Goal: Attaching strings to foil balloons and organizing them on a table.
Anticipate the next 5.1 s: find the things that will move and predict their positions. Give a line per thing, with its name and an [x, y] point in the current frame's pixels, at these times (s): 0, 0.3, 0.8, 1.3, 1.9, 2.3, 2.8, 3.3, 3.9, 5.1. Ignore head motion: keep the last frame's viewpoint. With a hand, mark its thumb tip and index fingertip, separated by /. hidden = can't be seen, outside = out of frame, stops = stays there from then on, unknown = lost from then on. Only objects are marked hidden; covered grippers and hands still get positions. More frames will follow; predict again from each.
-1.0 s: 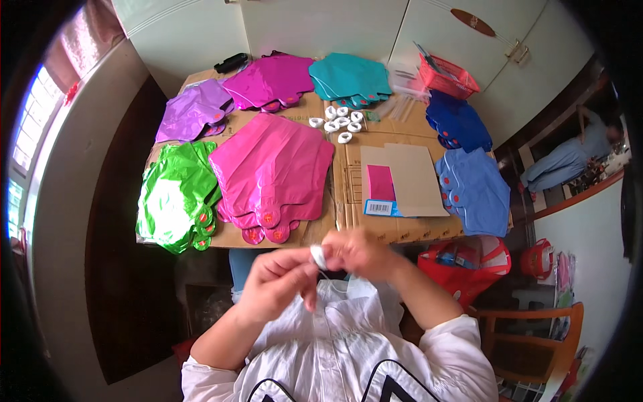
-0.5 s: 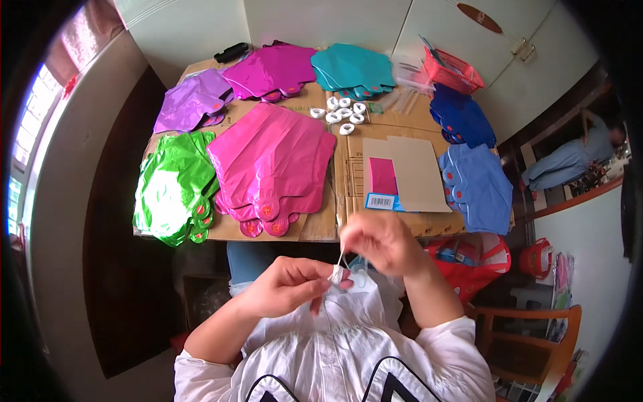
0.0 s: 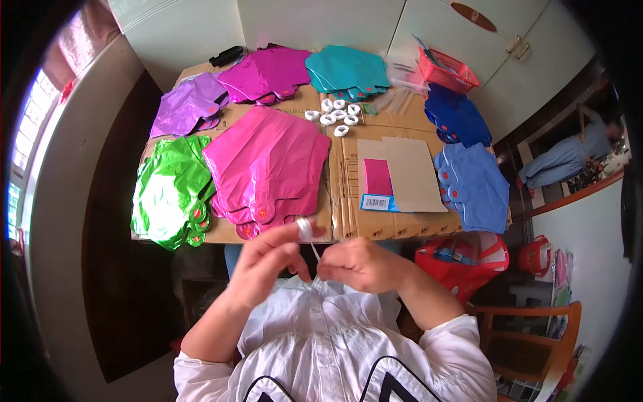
white ribbon coil: [304, 229] [308, 228] [320, 243] [334, 257] [322, 239] [331, 252] [335, 277] [326, 267] [327, 236] [323, 204]
left hand: [297, 252]/[317, 236] [281, 234]/[317, 222] [293, 247]/[328, 237] [313, 253]/[340, 255] [298, 244]/[329, 233] [315, 253]/[336, 255] [326, 251]/[339, 280] [317, 231]/[326, 266] [317, 221]/[312, 218] [324, 227]/[313, 194]
right hand: [323, 267]/[329, 266] [319, 259]/[323, 259] [327, 249]/[329, 251] [337, 244]/[338, 245] [334, 255]/[341, 252] [335, 264]/[347, 261] [344, 283]/[347, 269] [331, 275]/[342, 265] [337, 245]/[335, 232] [330, 199]/[330, 196]

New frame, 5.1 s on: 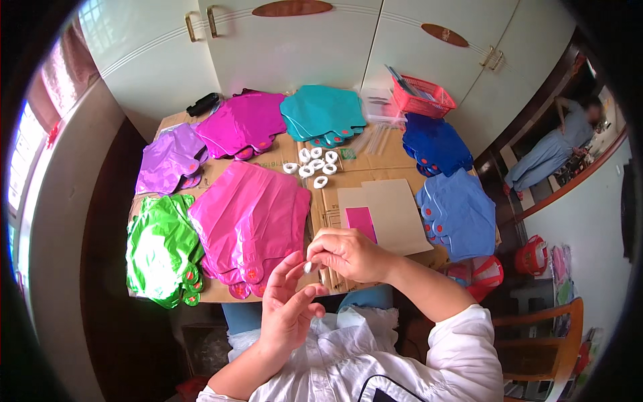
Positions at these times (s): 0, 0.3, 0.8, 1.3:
white ribbon coil: [308, 266] [328, 202] [325, 182] [328, 182]
left hand: [311, 288]/[298, 255] [284, 283]/[274, 259] [283, 296]/[282, 285] [283, 333]/[286, 327]
right hand: [315, 259]/[314, 256] [330, 196]/[330, 199] [323, 173]/[327, 174] [346, 196]/[351, 191]

